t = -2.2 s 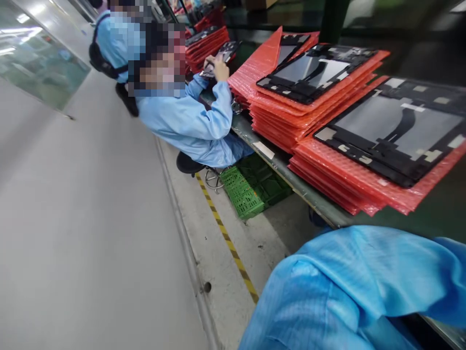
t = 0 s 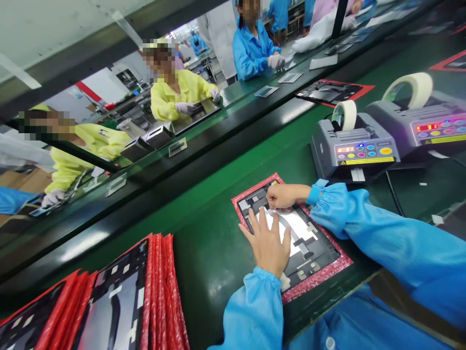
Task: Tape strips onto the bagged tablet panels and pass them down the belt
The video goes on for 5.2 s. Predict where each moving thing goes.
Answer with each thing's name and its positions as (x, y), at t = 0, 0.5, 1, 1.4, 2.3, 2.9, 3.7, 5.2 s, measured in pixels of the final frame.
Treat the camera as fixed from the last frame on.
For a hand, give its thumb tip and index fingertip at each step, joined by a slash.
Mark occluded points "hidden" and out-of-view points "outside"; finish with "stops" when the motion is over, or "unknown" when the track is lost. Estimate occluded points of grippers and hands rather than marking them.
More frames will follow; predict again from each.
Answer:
short white tape strip: (358, 175) (358, 175) (358, 175) (341, 199) (299, 220) (297, 221) (294, 215) hidden
left hand: (288, 229)/(278, 213) (290, 229)/(282, 212) (282, 232)/(277, 214) (279, 236)/(273, 217) (301, 242)/(301, 232) (303, 236)/(301, 224) (302, 236)/(301, 224) (245, 240)/(241, 248)
right hand: (277, 208)/(277, 211) (287, 198)/(290, 199) (364, 170)/(376, 184) (342, 198)/(345, 204) (302, 220)/(301, 225) (303, 221)/(300, 226) (297, 216)/(300, 218) unknown

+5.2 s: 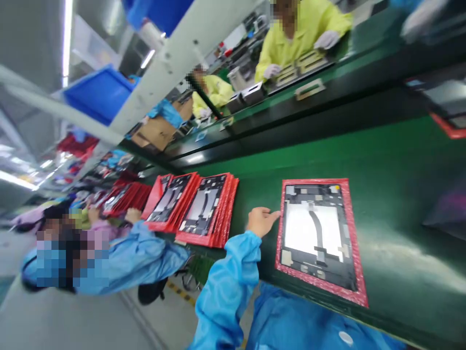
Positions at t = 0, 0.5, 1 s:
tablet panel on red bubble bag: (319, 236) (308, 229) (198, 209)
left hand: (281, 214)/(276, 217) (297, 219)/(289, 214) (183, 203)/(182, 200)

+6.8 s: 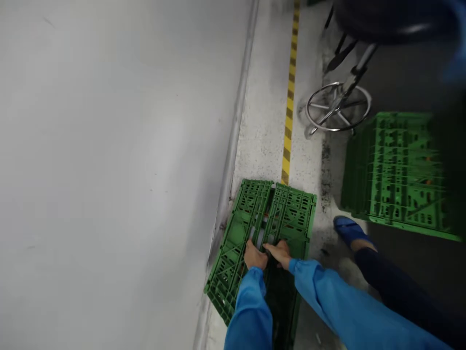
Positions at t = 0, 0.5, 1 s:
green folding crate: (262, 253) (261, 233) (261, 248)
left hand: (264, 250)/(253, 239) (227, 237)/(224, 238) (214, 246)/(211, 244)
right hand: (267, 246)/(270, 250) (263, 258)/(261, 254) (286, 259)/(285, 259)

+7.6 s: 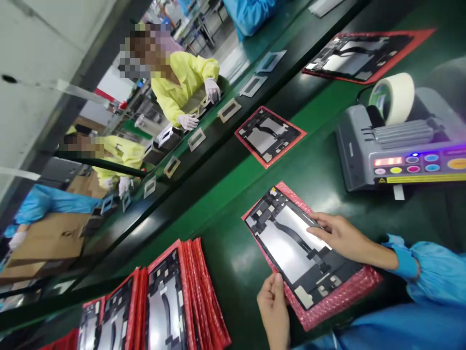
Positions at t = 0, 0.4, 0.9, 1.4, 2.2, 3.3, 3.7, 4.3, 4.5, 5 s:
tablet panel on red bubble bag: (304, 251) (305, 254) (304, 265) stops
short white tape strip: (398, 193) (398, 193) (393, 192) (290, 224) (282, 217) hidden hidden (278, 230) stops
short white tape strip: hidden hidden hidden (404, 193) (404, 193) (404, 193) (400, 202) (320, 235) stops
left hand: (278, 277)/(279, 270) (283, 275)/(275, 256) (291, 273)/(279, 253) (309, 245)/(296, 228) (308, 240)/(293, 222) (298, 251)/(290, 230) (298, 253)/(291, 232) (324, 260)/(325, 247) stops
right hand: (307, 229)/(304, 221) (323, 232)/(318, 219) (410, 195)/(399, 198) (298, 228)/(305, 227) (287, 217)/(291, 219) (417, 186)/(421, 197) (399, 206)/(407, 215) (322, 235)/(332, 245) (322, 235)/(331, 245) (324, 236)/(328, 246)

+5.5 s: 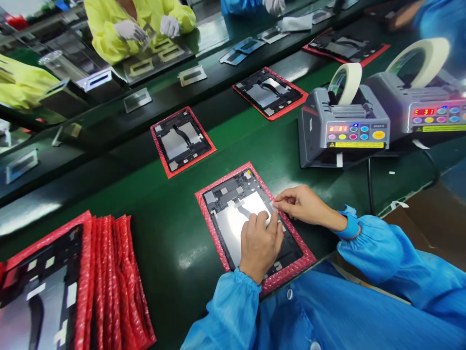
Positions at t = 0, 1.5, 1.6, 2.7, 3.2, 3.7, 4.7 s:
tablet panel on red bubble bag: (182, 140) (182, 140) (182, 140) (182, 140) hidden hidden (253, 234)
left hand: (278, 226)/(277, 212) (278, 226)/(277, 213) (275, 221)/(274, 214) (233, 186)/(231, 198) unknown
right hand: (276, 205)/(276, 208) (275, 204)/(280, 209) (276, 202)/(281, 207) (279, 199)/(278, 207) (276, 201)/(266, 199) (285, 195)/(282, 200) (300, 186)/(301, 190)

